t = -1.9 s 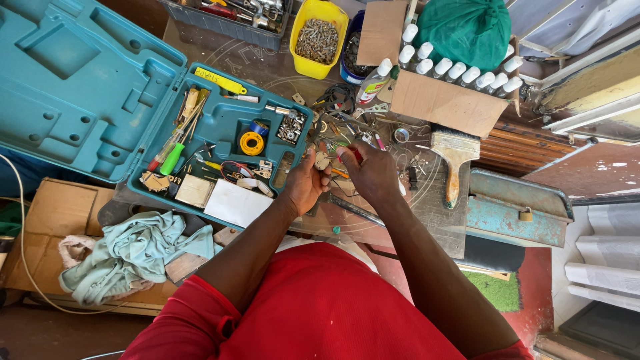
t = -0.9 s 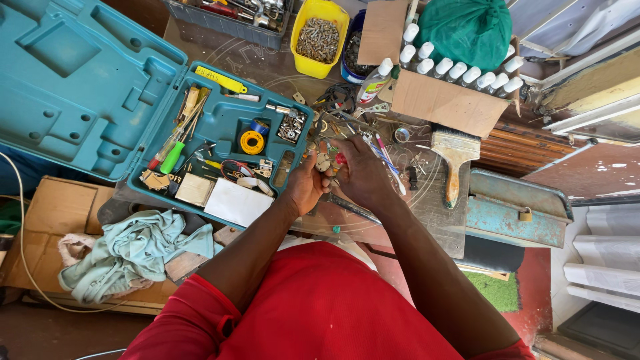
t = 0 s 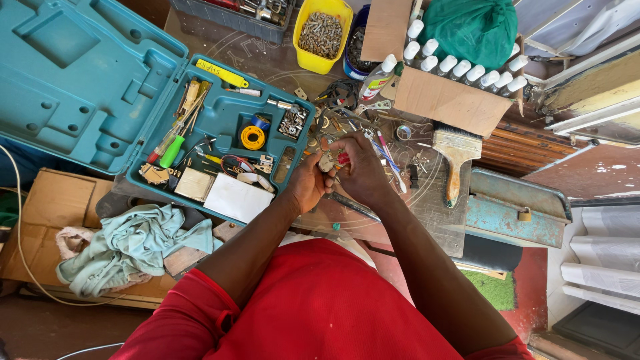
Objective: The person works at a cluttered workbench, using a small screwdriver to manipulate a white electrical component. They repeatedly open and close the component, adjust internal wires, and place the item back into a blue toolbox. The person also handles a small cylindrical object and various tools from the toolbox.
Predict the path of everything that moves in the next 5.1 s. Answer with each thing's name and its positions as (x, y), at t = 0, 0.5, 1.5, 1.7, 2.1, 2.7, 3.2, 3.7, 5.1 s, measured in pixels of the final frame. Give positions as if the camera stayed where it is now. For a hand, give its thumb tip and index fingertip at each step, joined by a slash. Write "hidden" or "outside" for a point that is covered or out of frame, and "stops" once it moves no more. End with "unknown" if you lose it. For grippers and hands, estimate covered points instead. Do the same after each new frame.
small red-handled screwdriver: (342, 159) (341, 158) hidden hidden hidden hidden (364, 147) (355, 145) (344, 138)
small metal lock cylinder: (326, 164) (327, 165) (331, 168) (335, 162) (346, 158) (343, 154) (325, 152) (322, 156) (328, 146)
round metal lock plate: (326, 162) (328, 163) (334, 168) (339, 160) (350, 157) (336, 153) (326, 150) (323, 154) (329, 145)
left hand: (318, 150)/(329, 161) (320, 150)/(329, 162) (326, 147)/(339, 161) (324, 150)/(339, 156) (338, 159)/(338, 158) (333, 152)/(338, 150) (316, 148)/(324, 148) (314, 150)/(326, 152) (322, 139)/(327, 144)
right hand: (345, 166)/(334, 145) (337, 164)/(339, 145) (334, 180)/(335, 150) (341, 173)/(345, 148) (346, 171)/(346, 148) (343, 165)/(342, 146) (358, 152)/(361, 140) (351, 150)/(353, 132) (344, 144)/(336, 124)

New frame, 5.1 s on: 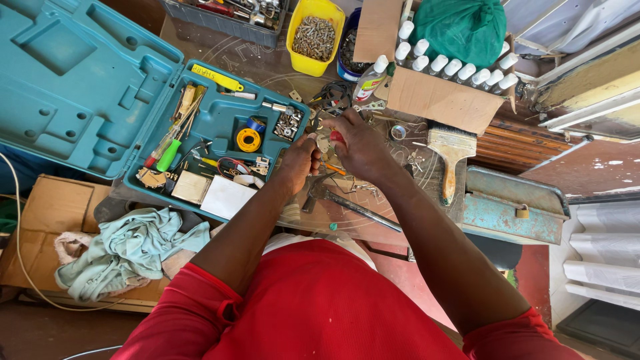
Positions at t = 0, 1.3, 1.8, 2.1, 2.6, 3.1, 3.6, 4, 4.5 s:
small red-handled screwdriver: (335, 136) (350, 172) (356, 187) (357, 187) (360, 184) (361, 185) (351, 184) (352, 184) (348, 180)
small metal lock cylinder: (321, 145) (325, 167) (325, 172) (314, 171) (309, 169) (316, 175) (328, 182) (330, 178) (333, 178)
round metal lock plate: (322, 144) (333, 165) (344, 171) (351, 169) (347, 175) (344, 181) stops
left hand: (315, 139)/(321, 144) (323, 154)/(328, 166) (322, 159)/(330, 172) (311, 158)/(320, 171) (303, 163)/(312, 161) (310, 176)/(314, 169) (321, 178)/(327, 171) (323, 175)/(331, 171) (326, 177)/(333, 174)
right hand: (336, 142)/(327, 122) (336, 182)/(340, 161) (354, 172)/(348, 173) (358, 170)/(356, 175) (354, 186)/(357, 181) (354, 186)/(355, 181) (337, 186)/(338, 175) (337, 185)/(338, 172) (341, 182)/(344, 175)

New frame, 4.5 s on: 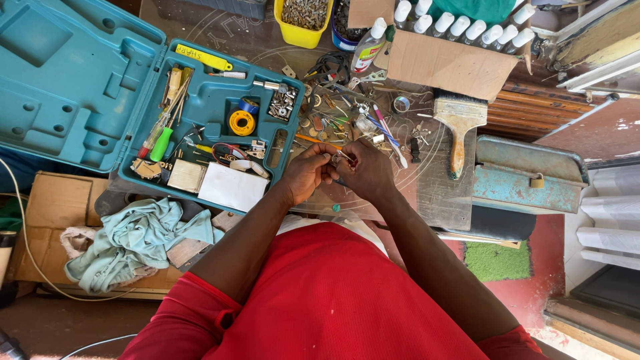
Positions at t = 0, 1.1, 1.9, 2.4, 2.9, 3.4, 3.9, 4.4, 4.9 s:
small red-handled screwdriver: (349, 159) (362, 171) (358, 152) (353, 156) (365, 159) (359, 165) (379, 166) (380, 173) (386, 175)
small metal lock cylinder: (334, 157) (346, 154) (329, 147) (325, 149) (321, 149) (317, 144) (309, 144) (316, 149) (349, 152)
left hand: (327, 156)/(334, 153) (344, 161)/(350, 146) (320, 143)/(331, 142) (314, 142)/(330, 143) (311, 140)/(327, 140) (307, 145)/(314, 137) (309, 144)/(314, 137) (317, 152)/(320, 144) (351, 155)/(350, 147)
right hand: (342, 161)/(345, 153) (357, 156)/(356, 164) (349, 155)/(344, 152) (352, 164)/(344, 146) (359, 164)/(363, 152) (354, 168)/(351, 158) (376, 170)/(376, 160) (377, 176)/(380, 165) (419, 172)/(418, 167)

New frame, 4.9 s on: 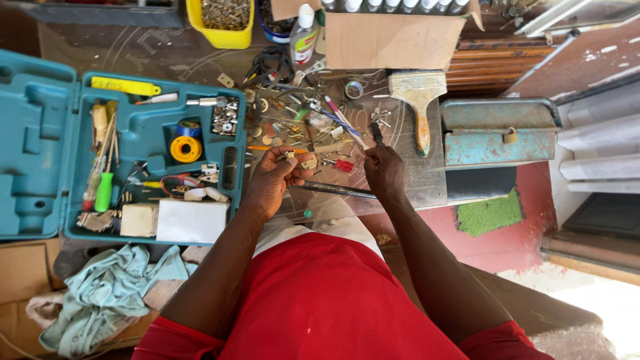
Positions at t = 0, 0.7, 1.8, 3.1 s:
small metal lock cylinder: (289, 156) (291, 145) (282, 145) (278, 127)
bunch of small keys: (380, 117) (375, 127) (321, 133) (289, 144)
left hand: (291, 158)/(290, 150) (291, 144)/(291, 138) (285, 144)/(285, 138) (271, 122)/(277, 123)
right hand: (369, 157)/(369, 152) (385, 133)/(389, 123) (331, 128)/(327, 124) (298, 150)/(306, 148)

